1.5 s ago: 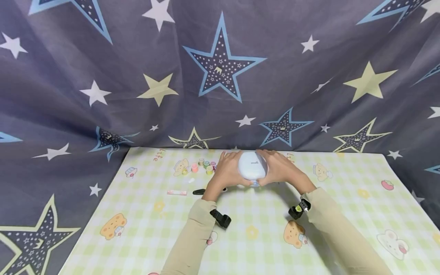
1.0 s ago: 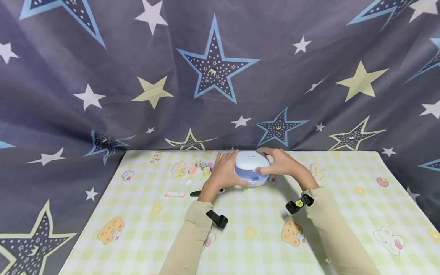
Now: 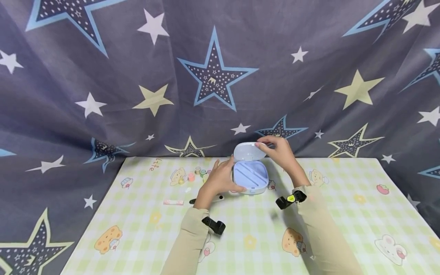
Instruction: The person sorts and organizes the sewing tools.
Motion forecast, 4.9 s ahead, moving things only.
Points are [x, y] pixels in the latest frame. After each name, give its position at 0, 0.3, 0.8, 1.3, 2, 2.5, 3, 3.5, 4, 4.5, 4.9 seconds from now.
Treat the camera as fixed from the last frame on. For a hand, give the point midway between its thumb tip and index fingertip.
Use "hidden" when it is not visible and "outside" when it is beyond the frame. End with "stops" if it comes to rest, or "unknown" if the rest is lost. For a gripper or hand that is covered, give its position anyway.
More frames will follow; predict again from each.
left hand: [234, 170] [236, 171] [236, 174] [236, 174] [237, 174] [238, 175] [237, 174] [238, 174] [237, 174] [239, 170] [244, 169]
right hand: [251, 143] [252, 139] [255, 136] [259, 141] [259, 141] [256, 152] [256, 168] [253, 173] stops

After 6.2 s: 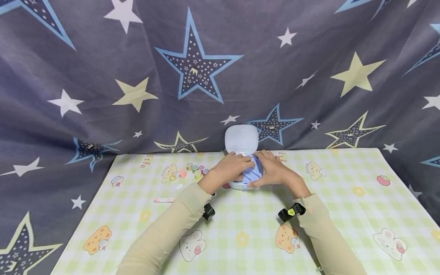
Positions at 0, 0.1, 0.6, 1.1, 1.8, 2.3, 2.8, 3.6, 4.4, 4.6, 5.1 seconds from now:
periwinkle divided tray: [247, 170] [247, 170] [247, 170] [247, 169] [247, 166] [248, 159] [225, 146] [187, 143] [160, 158] [157, 161] [155, 168]
left hand: [242, 172] [242, 173] [244, 173] [244, 172] [243, 166] [244, 160] [221, 145] [181, 142] [157, 156] [155, 160] [153, 166]

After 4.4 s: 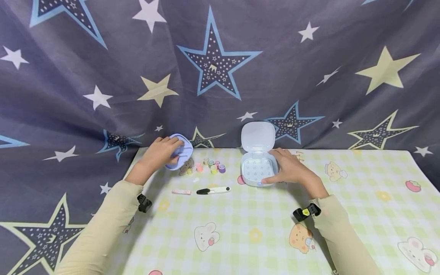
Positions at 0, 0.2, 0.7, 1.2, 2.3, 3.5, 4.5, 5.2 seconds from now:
periwinkle divided tray: [178, 152] [175, 155] [174, 161] [174, 162] [174, 164] [170, 166] stops
left hand: [175, 150] [173, 154] [172, 160] [172, 161] [173, 162] [195, 150] [218, 163] [217, 166]

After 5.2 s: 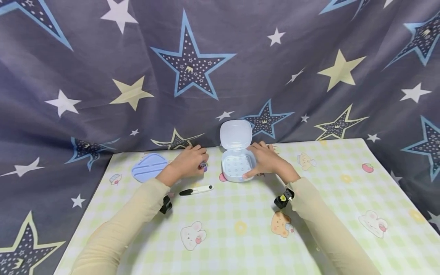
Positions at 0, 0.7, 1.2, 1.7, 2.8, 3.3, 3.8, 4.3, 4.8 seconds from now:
purple thread spool: [203, 167] [205, 165] [215, 157] [229, 157] [243, 158] [245, 160] stops
left hand: [198, 166] [200, 164] [210, 155] [224, 154] [237, 157] [241, 159] stops

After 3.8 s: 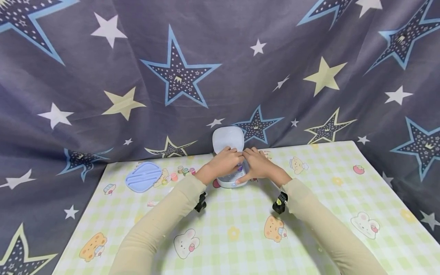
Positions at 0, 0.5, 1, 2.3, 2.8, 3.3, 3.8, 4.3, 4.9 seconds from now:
left hand: [236, 165] [236, 165] [236, 166] [232, 162] [206, 157] [189, 167] [186, 169] stops

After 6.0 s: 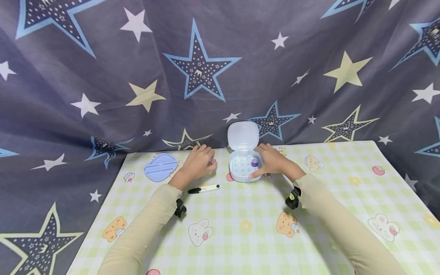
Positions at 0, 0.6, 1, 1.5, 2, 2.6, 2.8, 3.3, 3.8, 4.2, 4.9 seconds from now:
pink thread spool: [212, 162] [217, 159] [224, 157] [235, 156] [243, 157] [247, 160] [247, 161] stops
left hand: [207, 160] [211, 157] [219, 155] [231, 154] [239, 156] [243, 158] stops

